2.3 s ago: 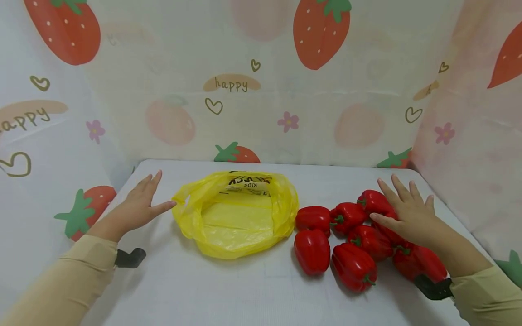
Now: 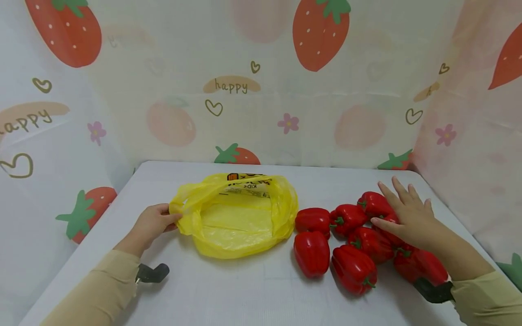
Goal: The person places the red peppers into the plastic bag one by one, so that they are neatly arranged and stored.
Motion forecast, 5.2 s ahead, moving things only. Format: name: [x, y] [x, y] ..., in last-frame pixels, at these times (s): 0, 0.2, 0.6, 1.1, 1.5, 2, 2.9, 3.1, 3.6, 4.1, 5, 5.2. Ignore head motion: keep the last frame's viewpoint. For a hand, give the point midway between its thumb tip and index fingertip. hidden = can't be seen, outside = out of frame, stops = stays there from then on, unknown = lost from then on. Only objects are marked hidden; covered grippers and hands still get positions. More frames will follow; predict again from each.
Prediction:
red bell pepper: [421, 266] [421, 266] [421, 266] [421, 266] [421, 266] [421, 266] [419, 264] [421, 263] [424, 261] [427, 259] [420, 232] [412, 226]
right hand: [364, 199] [368, 200] [378, 202] [395, 207] [402, 217] [402, 235] [405, 251] [407, 252] [411, 251] [415, 250] [407, 226] [401, 219]

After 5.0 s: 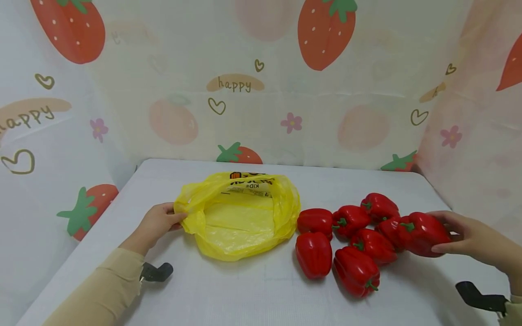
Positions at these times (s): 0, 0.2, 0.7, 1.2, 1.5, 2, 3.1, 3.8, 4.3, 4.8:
red bell pepper: [424, 235] [417, 229] [400, 220] [378, 205] [363, 199] [339, 192] [275, 192] [247, 197] [237, 199] [236, 206]
right hand: [411, 229] [405, 221] [389, 213] [368, 201] [355, 196] [332, 189] [271, 188] [244, 192] [234, 194] [233, 200]

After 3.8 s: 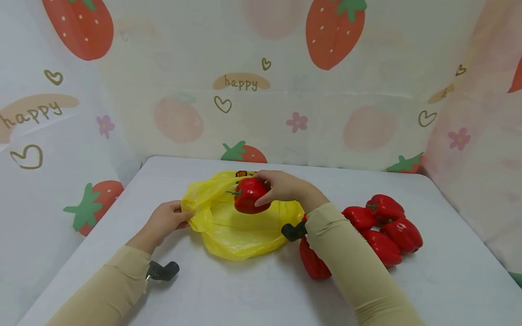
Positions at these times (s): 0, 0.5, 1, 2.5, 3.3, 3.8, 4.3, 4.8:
red bell pepper: [252, 196] [242, 198] [241, 205] [240, 212] stops
right hand: [250, 191] [239, 193] [238, 199] [241, 192] [271, 181] [300, 179] [333, 182] [362, 193]

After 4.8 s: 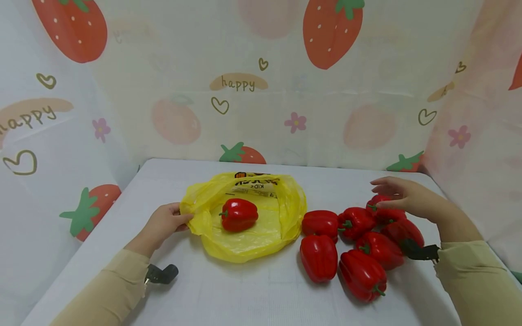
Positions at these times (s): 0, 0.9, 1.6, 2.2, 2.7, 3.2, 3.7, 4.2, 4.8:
red bell pepper: [404, 235] [404, 235] [404, 235] [403, 235] [403, 233] [401, 231] [401, 232] [405, 223] [386, 199]
right hand: [362, 193] [391, 211] [391, 227] [393, 230] [394, 230] [388, 229] [390, 229] [394, 217] [376, 195]

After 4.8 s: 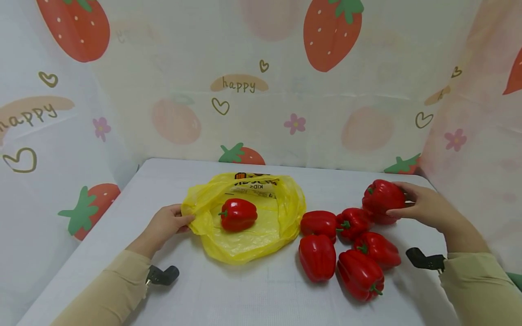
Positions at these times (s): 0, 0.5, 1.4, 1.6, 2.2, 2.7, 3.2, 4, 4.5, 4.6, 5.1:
red bell pepper: [384, 198] [354, 183] [295, 181] [284, 183] [270, 191] [269, 199] [263, 203] stops
right hand: [374, 195] [346, 182] [290, 180] [281, 182] [268, 189] [266, 196] [261, 197] [259, 198] [260, 199] [260, 198] [267, 190]

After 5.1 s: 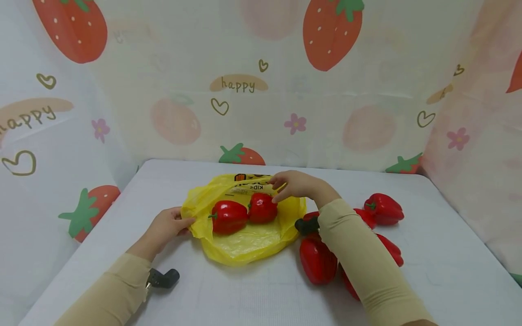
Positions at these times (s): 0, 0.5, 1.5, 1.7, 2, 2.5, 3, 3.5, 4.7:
right hand: [267, 190] [288, 183] [342, 189] [351, 193] [361, 202] [373, 221] [373, 233] [369, 241] [376, 240]

